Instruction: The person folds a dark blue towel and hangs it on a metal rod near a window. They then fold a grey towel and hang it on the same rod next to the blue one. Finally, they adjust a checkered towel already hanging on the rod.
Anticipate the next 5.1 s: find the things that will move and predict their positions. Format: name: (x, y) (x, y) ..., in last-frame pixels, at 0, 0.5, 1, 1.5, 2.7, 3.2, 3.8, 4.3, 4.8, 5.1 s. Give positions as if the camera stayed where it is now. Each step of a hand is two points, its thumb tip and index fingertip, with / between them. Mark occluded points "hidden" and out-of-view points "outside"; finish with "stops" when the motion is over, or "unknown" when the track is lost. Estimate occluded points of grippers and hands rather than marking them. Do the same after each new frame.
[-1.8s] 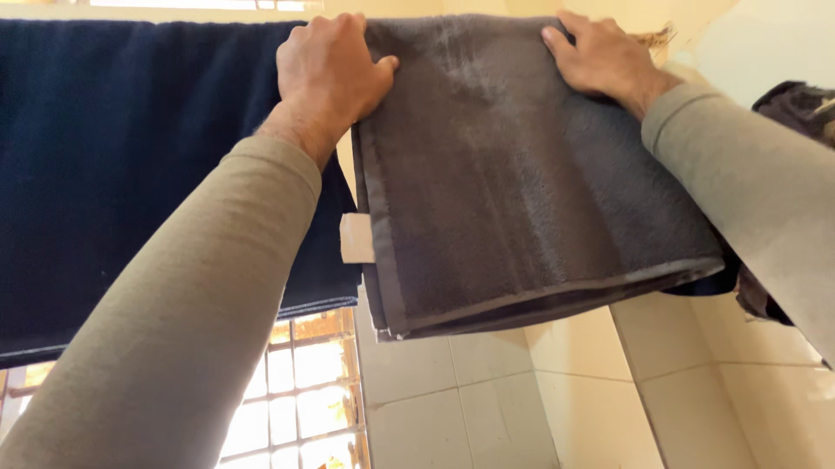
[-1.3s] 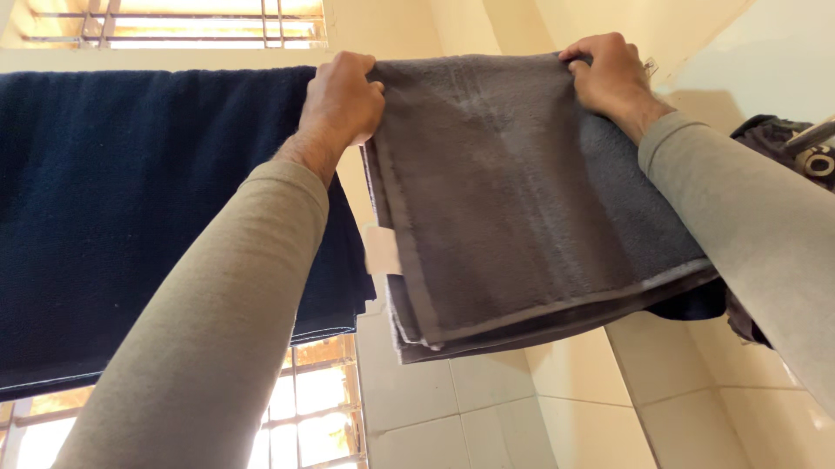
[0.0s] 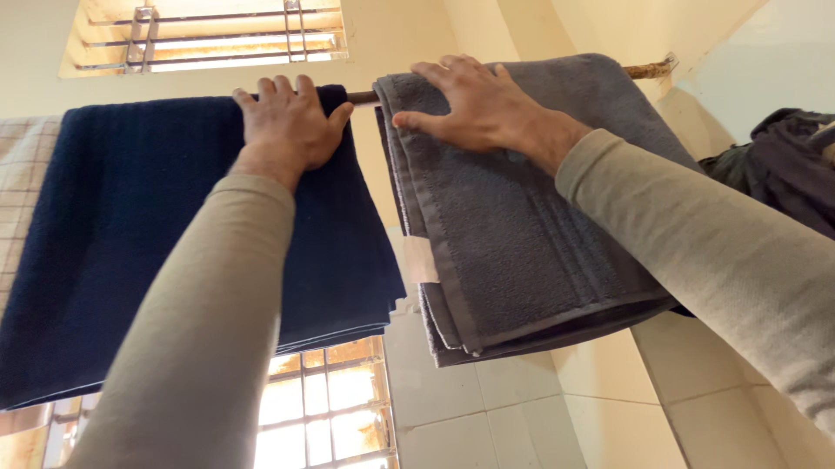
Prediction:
grey towel: (522, 208) (553, 202) (545, 192) (517, 213) (532, 210) (517, 210) (486, 181) stops
dark blue towel: (183, 241) (205, 236) (210, 235) (235, 236) (222, 232) (206, 239) (161, 258) (161, 258) (254, 229) (280, 225)
checkered towel with purple and green stripe: (20, 208) (20, 208) (20, 208) (20, 208) (20, 208) (20, 208) outside outside outside outside
left hand: (349, 106)/(299, 79) (349, 80)/(336, 85) (356, 82)/(340, 81) (355, 106)/(320, 82) (92, 115)/(79, 113) (77, 127)/outside (32, 219)/(31, 211) outside outside outside
right hand: (402, 126)/(420, 65) (397, 147)/(378, 79) (391, 145)/(368, 80) (439, 81)/(450, 47) (574, 107)/(589, 75) (452, 96)/(480, 48) (321, 180)/(334, 127) (262, 173)/(291, 114) (325, 139)/(388, 101) (356, 155)/(399, 151)

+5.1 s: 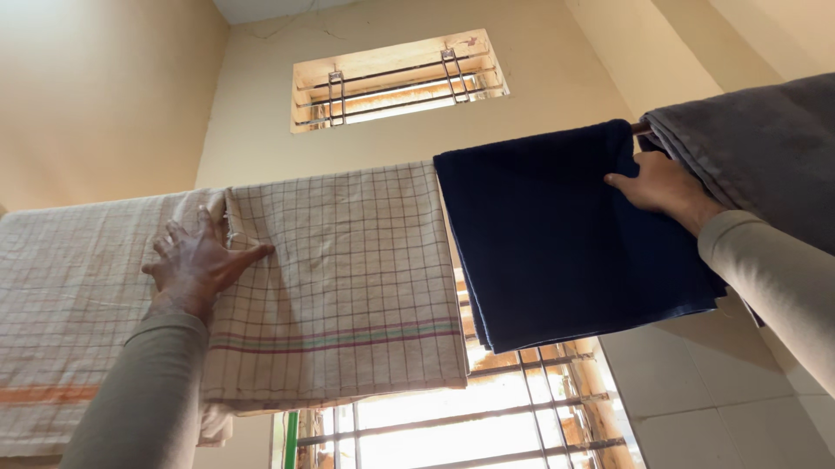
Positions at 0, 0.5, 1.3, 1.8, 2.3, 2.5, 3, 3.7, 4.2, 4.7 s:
dark blue towel: (568, 234) (573, 219) (545, 221) (545, 221) (545, 221) (545, 221) (545, 221) (598, 235) (615, 235) (604, 234)
checkered towel with purple and green stripe: (339, 287) (326, 274) (355, 271) (376, 263) (373, 269) (372, 269) (369, 280) (359, 276) (370, 280) (362, 277)
left hand: (267, 245)/(205, 205) (207, 262)/(199, 249) (237, 199)/(226, 177) (130, 197)/(116, 184) (148, 193)/(127, 187) (261, 187)/(241, 167) (391, 214)/(368, 174) (425, 372)/(437, 259) (430, 349)/(447, 307) (423, 359)/(429, 335)
right hand: (609, 180)/(637, 175) (618, 166)/(645, 158) (439, 199)/(460, 157) (384, 201)/(401, 154) (437, 180)/(435, 142) (452, 189)/(453, 168) (543, 162)/(570, 125) (650, 231)/(681, 230) (705, 264)/(752, 262) (733, 290)/(741, 284)

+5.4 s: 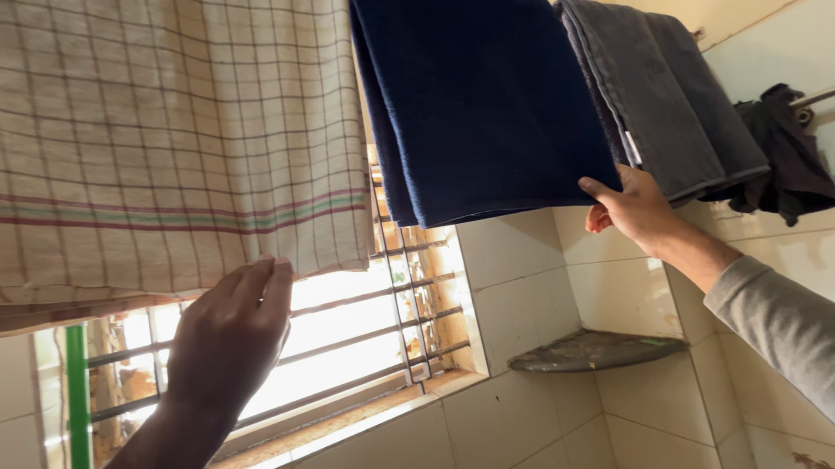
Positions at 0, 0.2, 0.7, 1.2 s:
grey towel: (659, 104) (659, 104) (657, 105) (672, 92)
dark blue towel: (483, 111) (480, 113) (467, 107) (458, 106)
checkered towel with purple and green stripe: (176, 150) (188, 155) (233, 153) (233, 153)
left hand: (275, 288)/(278, 265) (273, 297)/(277, 271) (392, 352)/(380, 314) (490, 199)/(471, 207)
right hand: (584, 181)/(584, 180) (590, 191)/(588, 194) (639, 210)/(692, 144) (662, 195)/(668, 188)

